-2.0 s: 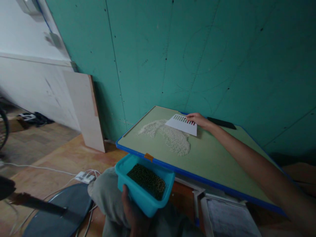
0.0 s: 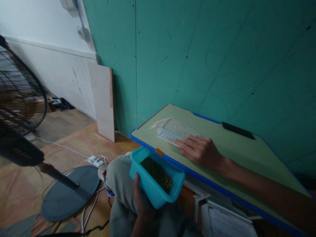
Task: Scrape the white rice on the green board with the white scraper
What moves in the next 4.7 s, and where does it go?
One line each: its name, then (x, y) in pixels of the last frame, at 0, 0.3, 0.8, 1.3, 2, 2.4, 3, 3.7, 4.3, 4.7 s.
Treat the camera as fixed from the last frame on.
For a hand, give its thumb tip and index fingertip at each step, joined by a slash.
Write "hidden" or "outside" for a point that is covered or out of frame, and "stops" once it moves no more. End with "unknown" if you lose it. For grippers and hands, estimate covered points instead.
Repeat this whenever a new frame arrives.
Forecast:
white slotted scraper: (172, 138) (175, 144) (183, 127) (174, 135) (194, 136) (202, 135) (172, 131) (177, 125) (186, 124) (171, 127)
pile of white rice: (179, 130) (177, 131) (175, 143) (175, 143) (176, 137) (178, 137) (185, 147) (182, 141) (181, 138) (184, 143)
right hand: (183, 148)/(175, 144) (188, 155)/(178, 150) (193, 130)/(191, 127) (180, 128)/(180, 129) (201, 132)/(200, 131) (209, 132)/(209, 131) (177, 126)/(178, 126) (181, 122)/(181, 122) (190, 121)/(190, 121) (175, 122)/(176, 123)

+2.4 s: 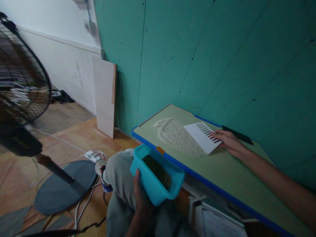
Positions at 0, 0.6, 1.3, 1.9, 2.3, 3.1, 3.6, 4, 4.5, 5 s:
white slotted scraper: (203, 136) (173, 130) (178, 125) (187, 125) (172, 127) (186, 124) (199, 124) (198, 136) (191, 125) (192, 121)
pile of white rice: (178, 138) (185, 148) (183, 141) (182, 139) (185, 143) (182, 139) stops
right hand: (210, 134)/(209, 133) (179, 125)/(179, 126) (183, 122)/(183, 122) (192, 123)/(191, 123) (177, 122)/(178, 123) (191, 122)/(191, 122) (204, 125)/(203, 124) (203, 132)/(201, 130) (195, 123)/(194, 122) (198, 120)/(197, 119)

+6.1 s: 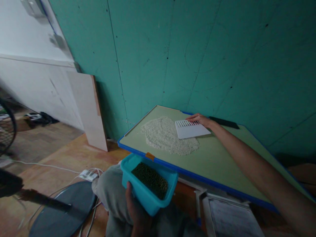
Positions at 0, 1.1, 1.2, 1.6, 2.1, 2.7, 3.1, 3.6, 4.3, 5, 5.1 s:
white slotted scraper: (191, 128) (178, 113) (174, 113) (169, 116) (162, 109) (153, 114) (146, 118) (143, 121) (153, 126) (162, 111) (163, 109)
pile of white rice: (169, 136) (171, 137) (171, 137) (172, 138) (173, 139) (172, 138) (172, 140) (172, 140) (176, 140) stops
right hand: (188, 121)/(185, 121) (181, 106)/(181, 107) (177, 107)/(176, 108) (171, 110)/(170, 110) (163, 103)/(164, 104) (152, 106)/(153, 107) (144, 108)/(144, 109) (139, 109)/(139, 111) (150, 113)/(149, 115) (162, 101)/(162, 102) (164, 99)/(164, 102)

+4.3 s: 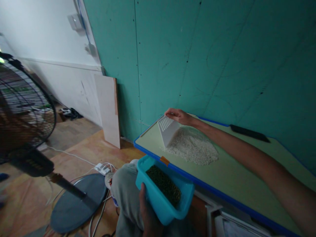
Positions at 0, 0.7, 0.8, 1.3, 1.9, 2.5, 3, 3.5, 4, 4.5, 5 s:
white slotted scraper: (168, 130) (178, 114) (179, 113) (181, 118) (192, 114) (191, 121) (190, 126) (190, 132) (207, 125) (227, 129) (223, 147)
right hand: (167, 116)/(165, 118) (179, 104)/(179, 106) (181, 103)/(181, 105) (182, 108)/(182, 110) (195, 104)/(195, 106) (196, 112)/(196, 112) (196, 124)/(191, 123) (197, 128)/(194, 126) (212, 123)/(211, 122) (232, 126)/(232, 125) (229, 143)/(224, 138)

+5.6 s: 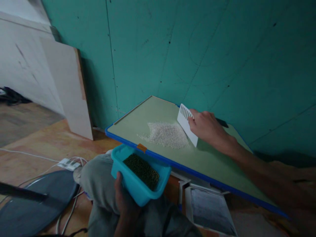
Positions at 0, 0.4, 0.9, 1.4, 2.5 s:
white slotted scraper: (188, 125) (196, 148) (175, 130) (156, 127) (189, 111)
pile of white rice: (168, 134) (166, 135) (156, 130) (183, 140) (183, 140)
right hand: (192, 117)/(191, 116) (208, 141)/(205, 139) (183, 125)/(180, 124) (164, 121)/(159, 119) (194, 105)/(192, 106)

